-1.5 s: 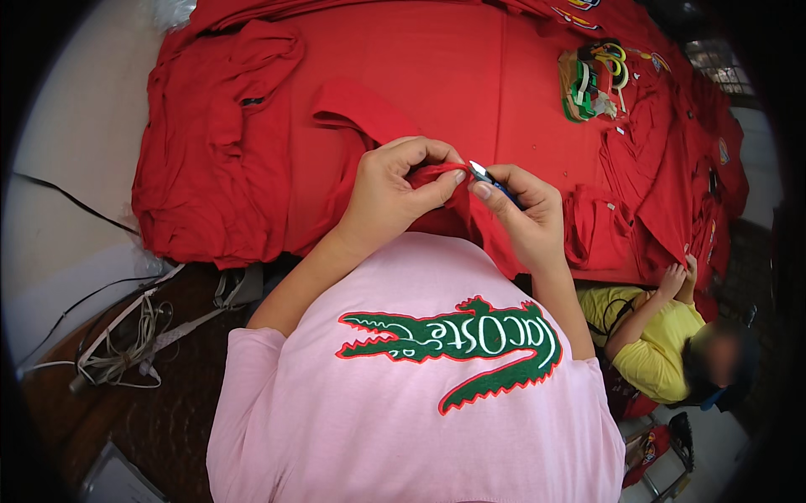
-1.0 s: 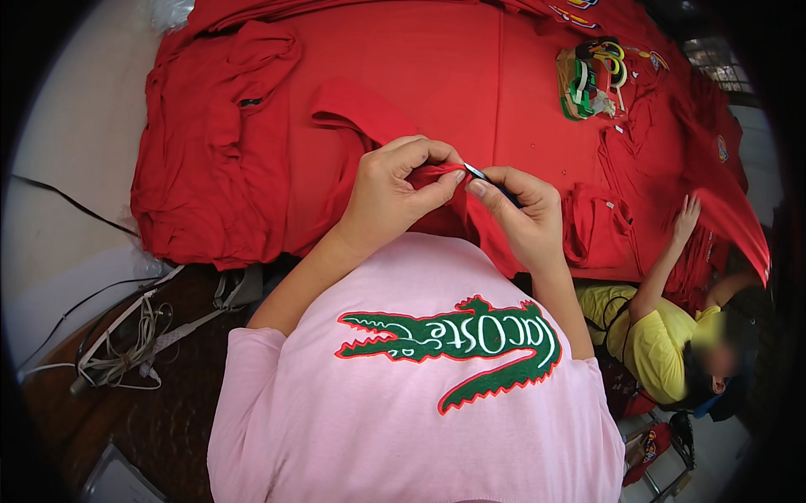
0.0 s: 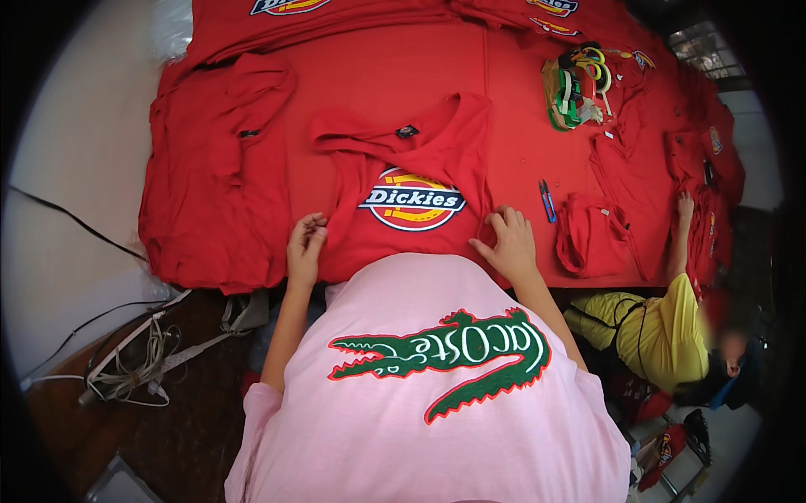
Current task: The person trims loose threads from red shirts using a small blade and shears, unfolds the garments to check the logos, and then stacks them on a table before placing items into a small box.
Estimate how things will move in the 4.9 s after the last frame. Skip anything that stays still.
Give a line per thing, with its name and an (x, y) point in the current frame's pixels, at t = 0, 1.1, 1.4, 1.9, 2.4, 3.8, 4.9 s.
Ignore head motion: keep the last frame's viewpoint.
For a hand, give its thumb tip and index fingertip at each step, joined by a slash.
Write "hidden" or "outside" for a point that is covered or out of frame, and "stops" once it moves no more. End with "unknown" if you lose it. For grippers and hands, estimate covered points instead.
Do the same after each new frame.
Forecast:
red Dickies logo T-shirt: (409, 195) (500, 362) (500, 380) (546, 402) (464, 168) (403, 181) (405, 183)
left hand: (326, 230)/(321, 216) (296, 334)/(285, 324) (328, 372)/(327, 357) (201, 396)/(187, 364) (142, 110)/(134, 103) (318, 115)/(302, 114) (296, 224)/(288, 231)
right hand: (479, 239)/(493, 225) (653, 331)/(656, 325) (656, 333)/(659, 327) (671, 391)/(690, 386) (690, 136)/(687, 116) (496, 116)/(494, 116) (506, 218)/(521, 222)

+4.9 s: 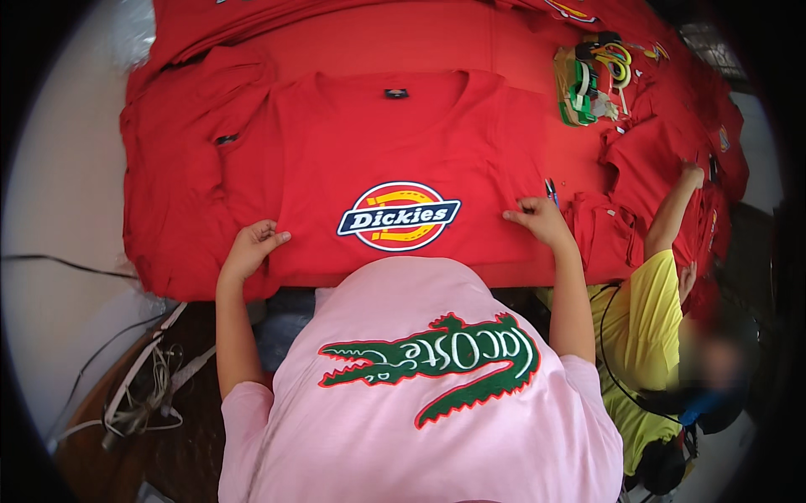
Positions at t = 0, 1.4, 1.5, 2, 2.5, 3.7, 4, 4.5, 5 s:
left hand: (287, 233)/(279, 240) (357, 94)/(342, 66) (384, 88)/(373, 65) (462, 81)/(460, 89) (453, 105)/(451, 96) (341, 168)/(319, 135) (337, 260)/(313, 233) (281, 267)/(267, 265) (286, 274)/(285, 262)
right hand: (508, 215)/(524, 220) (489, 87)/(493, 74) (518, 85)/(516, 86) (497, 84)/(505, 96) (481, 78)/(492, 66) (440, 143)/(462, 107) (467, 256)/(465, 232) (515, 254)/(524, 252) (519, 257)/(521, 250)

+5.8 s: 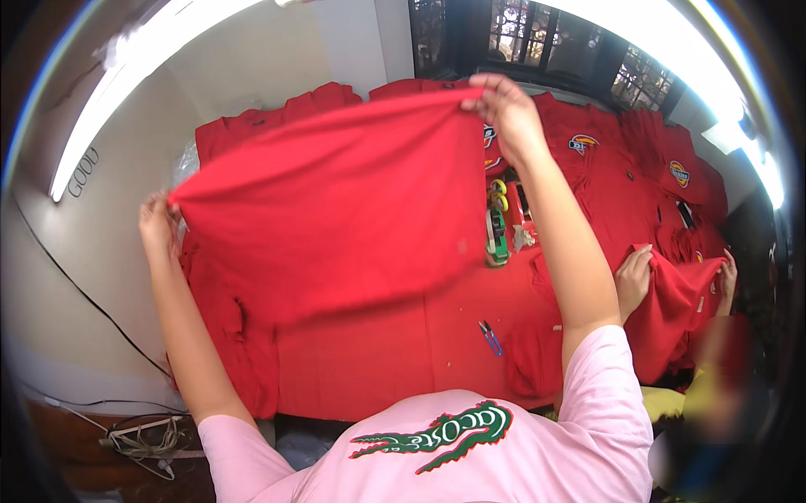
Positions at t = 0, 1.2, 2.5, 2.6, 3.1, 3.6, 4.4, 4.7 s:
red Dickies logo T-shirt: (346, 201) (272, 173) stops
stack of red shirts: (230, 346) (230, 346) (218, 318) (213, 317) (269, 427) (352, 473) (365, 345) (365, 345)
left hand: (165, 191)/(164, 189) (271, 371)/(247, 360) (223, 338)/(223, 330) (214, 337)/(215, 328) (199, 477)/(209, 454) (261, 494)/(283, 482) (261, 388)/(246, 375) (314, 393)/(307, 374)
right hand: (488, 93)/(478, 79) (422, 334)/(418, 328) (501, 369)/(504, 343) (499, 368)/(504, 342) (348, 423)/(307, 401) (436, 487)/(423, 468) (467, 404)/(469, 386) (474, 380)/(479, 363)

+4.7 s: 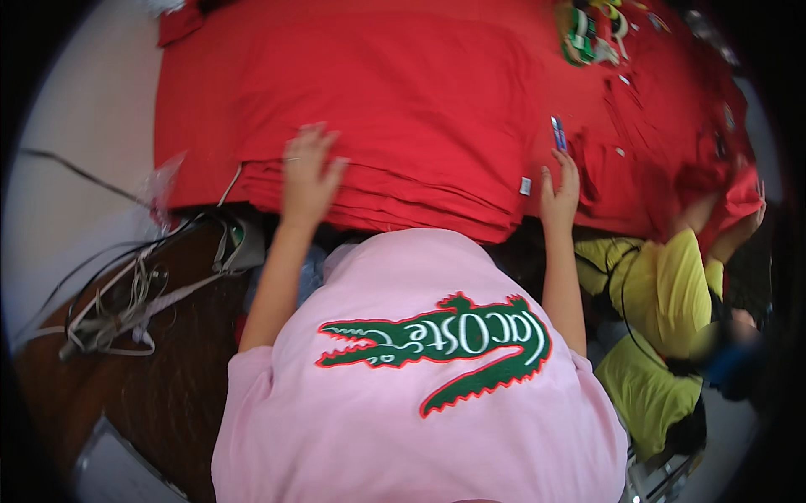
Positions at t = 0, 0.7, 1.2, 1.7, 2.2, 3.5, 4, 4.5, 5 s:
clear plastic bag: (164, 185) (164, 185) (164, 185) (164, 185) (166, 188) outside outside outside outside
left hand: (341, 163)/(333, 136) (269, 159)/(242, 156) (460, 136)/(466, 101) (253, 145)/(236, 141) (178, 182)/(167, 179) unknown
right hand: (546, 169)/(554, 152) (487, 201)/(479, 169) (490, 199)/(481, 170) (494, 199)/(488, 170) (474, 160)/(477, 147) (396, 126)/(402, 121) stops

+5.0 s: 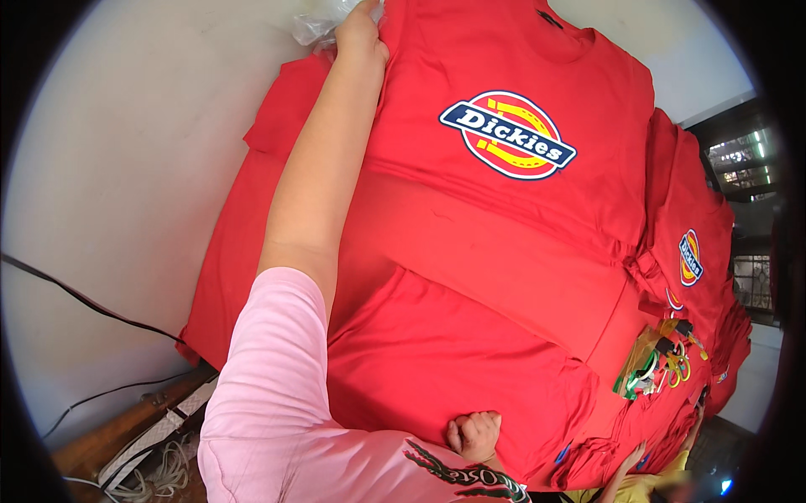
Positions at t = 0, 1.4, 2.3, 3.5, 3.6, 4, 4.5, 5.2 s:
clear plastic bag: (321, 28) (315, 30) (335, 40) (336, 27) (336, 27) (336, 27) (336, 27) hidden
yellow-handled scissors: (678, 362) (678, 362) (678, 362) (678, 362) (678, 362) (678, 362) (678, 362) (642, 462)
left hand: outside outside outside (317, 62)/(322, 56) (363, 164)/(352, 125) (407, 365)/(408, 328) (384, 434)/(380, 416) (476, 483)/(485, 476)
right hand: (452, 422)/(460, 425) (452, 422)/(459, 424) (452, 422)/(459, 425) (449, 421)/(458, 425) (449, 419)/(458, 423) (482, 411)/(504, 392) (657, 368)/(665, 363) (630, 455)/(640, 448)

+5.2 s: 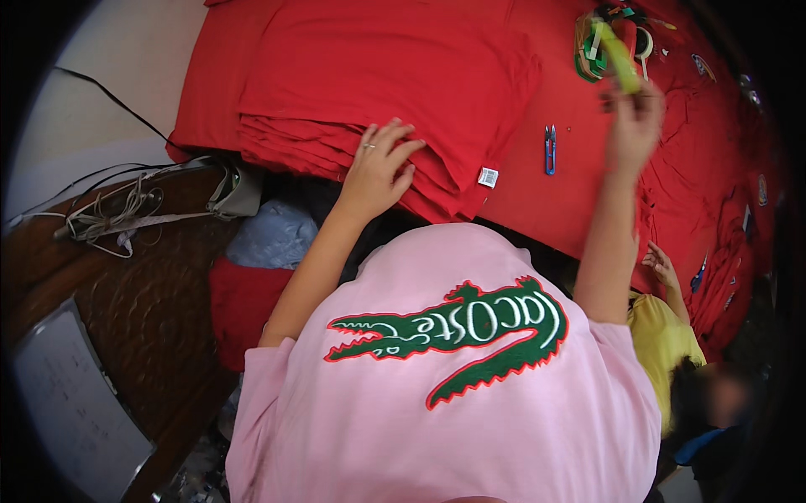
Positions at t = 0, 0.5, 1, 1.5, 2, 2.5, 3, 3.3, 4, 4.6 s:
yellow-handled scissors: (617, 55) (469, 114) (490, 153) (484, 152) (475, 150) (448, 154) (440, 148) (443, 150) (437, 146) (440, 113)
left hand: (410, 166)/(415, 147) (442, 176)/(433, 187) (378, 123)/(363, 105) (408, 138)/(403, 111) (422, 136)/(411, 99) (412, 134)/(393, 83) (409, 135)/(382, 81) (409, 131)/(383, 82) (403, 130)/(378, 84) (439, 175)/(416, 120)
right hand: (614, 84)/(625, 77) (473, 125)/(491, 120) (500, 173)/(502, 152) (505, 178)/(513, 168) (500, 188)/(504, 169) (473, 195)/(483, 171) (466, 191)/(473, 166) (465, 191)/(473, 172) (463, 183)/(470, 169) (438, 155)/(445, 151)

